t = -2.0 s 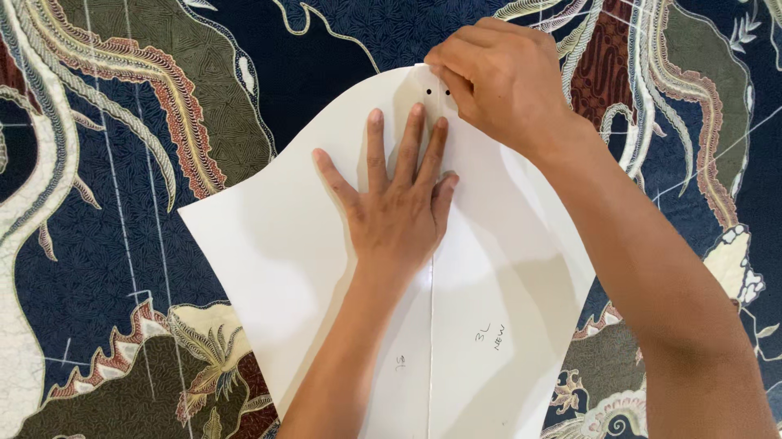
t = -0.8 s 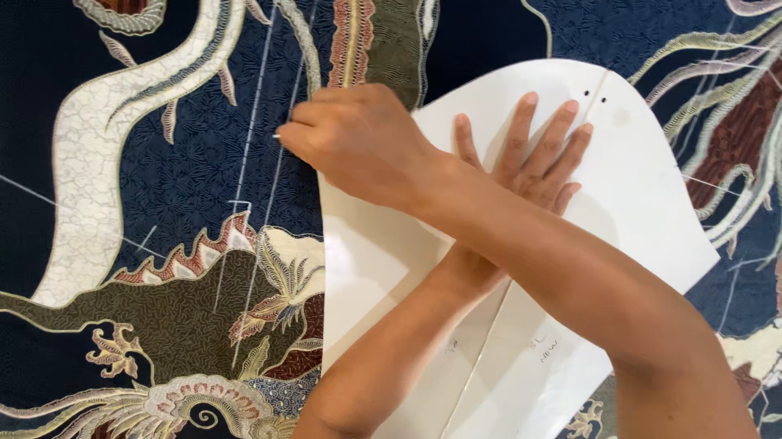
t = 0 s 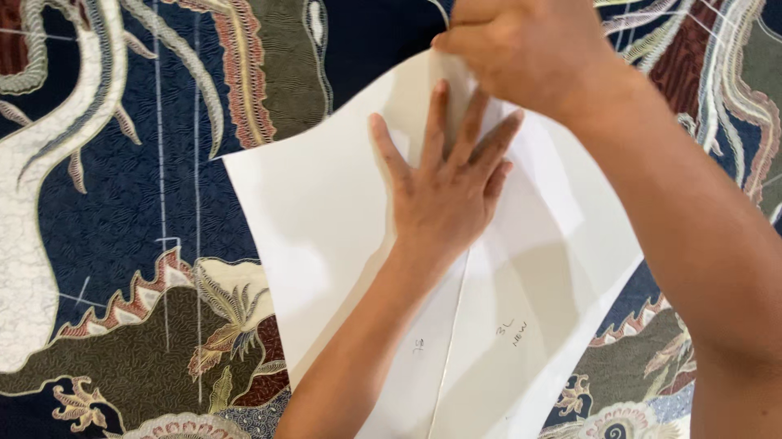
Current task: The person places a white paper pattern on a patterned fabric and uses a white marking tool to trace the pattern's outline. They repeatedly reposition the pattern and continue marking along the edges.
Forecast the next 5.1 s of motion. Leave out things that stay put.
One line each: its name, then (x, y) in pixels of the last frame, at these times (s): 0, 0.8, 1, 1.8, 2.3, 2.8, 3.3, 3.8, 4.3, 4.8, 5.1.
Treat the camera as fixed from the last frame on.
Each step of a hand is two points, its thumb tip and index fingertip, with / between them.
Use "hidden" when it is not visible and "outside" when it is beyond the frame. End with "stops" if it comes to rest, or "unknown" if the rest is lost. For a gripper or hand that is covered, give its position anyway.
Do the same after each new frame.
small white marking chalk: hidden (607, 128) (626, 158) (613, 301) (592, 295) (674, 191) (578, 308) outside hidden hidden hidden
left hand: (507, 161)/(513, 113) (521, 168)/(526, 125) (530, 171)/(533, 129) (527, 218)/(542, 193) (562, 304)/(594, 260) (556, 304)/(589, 261) (566, 307)/(596, 261) (549, 317)/(570, 284) outside/(381, 436) outside outside/(434, 433)
right hand: (459, 55)/(459, 51) (617, 137)/(622, 137) (627, 164)/(635, 164) (621, 306)/(625, 305) (589, 298)/(594, 299) (671, 196)/(667, 206) (574, 325)/(580, 327) outside outside outside outside

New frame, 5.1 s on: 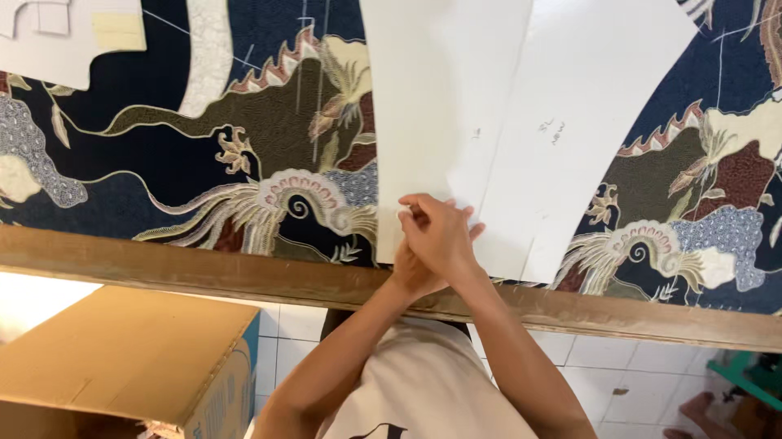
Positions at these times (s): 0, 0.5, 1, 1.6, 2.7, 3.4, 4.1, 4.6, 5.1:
white paper sleeve pattern: (508, 95) (508, 95) (508, 95) (501, 101) (645, 286) (677, 384) (601, 335) outside (420, 386)
left hand: (465, 257)/(474, 220) (447, 249)/(453, 212) (445, 267)/(455, 237) (355, 193)/(358, 174) (532, 380)/(540, 359) (308, 382)/(317, 364) (279, 344)/(281, 334) (273, 346)/(275, 338) (268, 325)/(274, 314)
right hand: (404, 215)/(406, 201) (363, 182)/(367, 162) outside (590, 204)/(577, 207) (558, 326)/(545, 316) (664, 402)/(662, 385) (624, 395)/(633, 390) outside (405, 419)/(425, 391)

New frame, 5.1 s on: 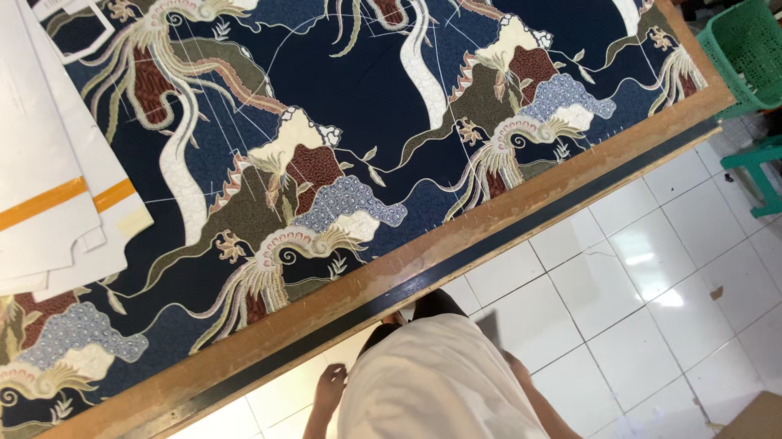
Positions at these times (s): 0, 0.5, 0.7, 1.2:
white paper sleeve pattern: (489, 332) (479, 316) (490, 314) (527, 331)
left hand: (349, 362)/(350, 357) (351, 367)/(352, 367) (362, 366)/(361, 365) (381, 347)/(382, 341)
right hand: (487, 351)/(492, 328) (486, 335)/(490, 317) (501, 339)/(506, 320) (528, 345)/(534, 329)

